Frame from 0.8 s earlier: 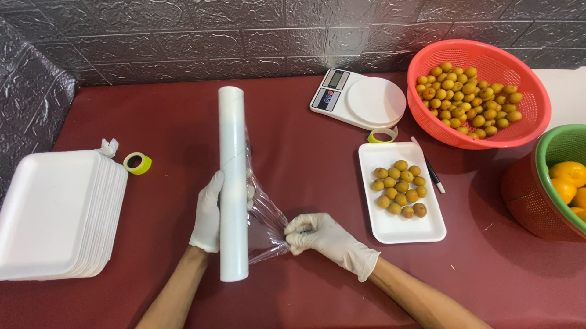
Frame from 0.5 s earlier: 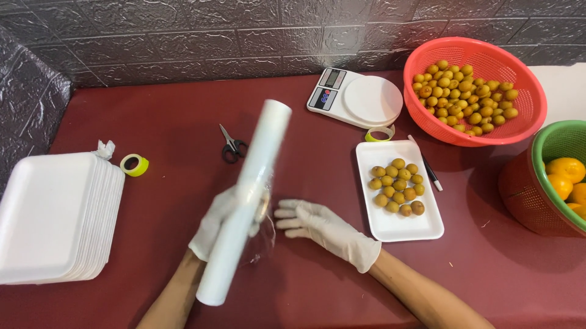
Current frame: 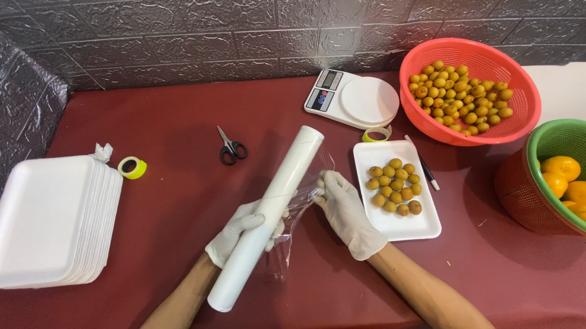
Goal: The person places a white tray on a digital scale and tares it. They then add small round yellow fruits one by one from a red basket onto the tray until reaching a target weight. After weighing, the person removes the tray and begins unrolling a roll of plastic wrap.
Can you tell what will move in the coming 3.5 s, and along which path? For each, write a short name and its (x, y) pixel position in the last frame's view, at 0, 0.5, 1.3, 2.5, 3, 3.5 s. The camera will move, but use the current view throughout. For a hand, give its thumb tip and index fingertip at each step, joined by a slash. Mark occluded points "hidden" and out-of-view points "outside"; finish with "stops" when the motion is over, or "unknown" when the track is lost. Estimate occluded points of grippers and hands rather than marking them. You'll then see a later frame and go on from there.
roll of plastic wrap: (267, 217) (262, 212) (245, 200) (238, 179) (226, 190) (231, 213)
left hand: (264, 219)/(283, 213) (267, 219)/(276, 195) (240, 202)/(272, 177) (233, 176)/(239, 169) (232, 186)/(241, 176) (214, 232)/(261, 203)
right hand: (326, 173)/(320, 175) (334, 169)/(331, 175) (295, 216)/(267, 203) (296, 201)/(299, 211) (304, 197)/(304, 205) (315, 186)/(298, 177)

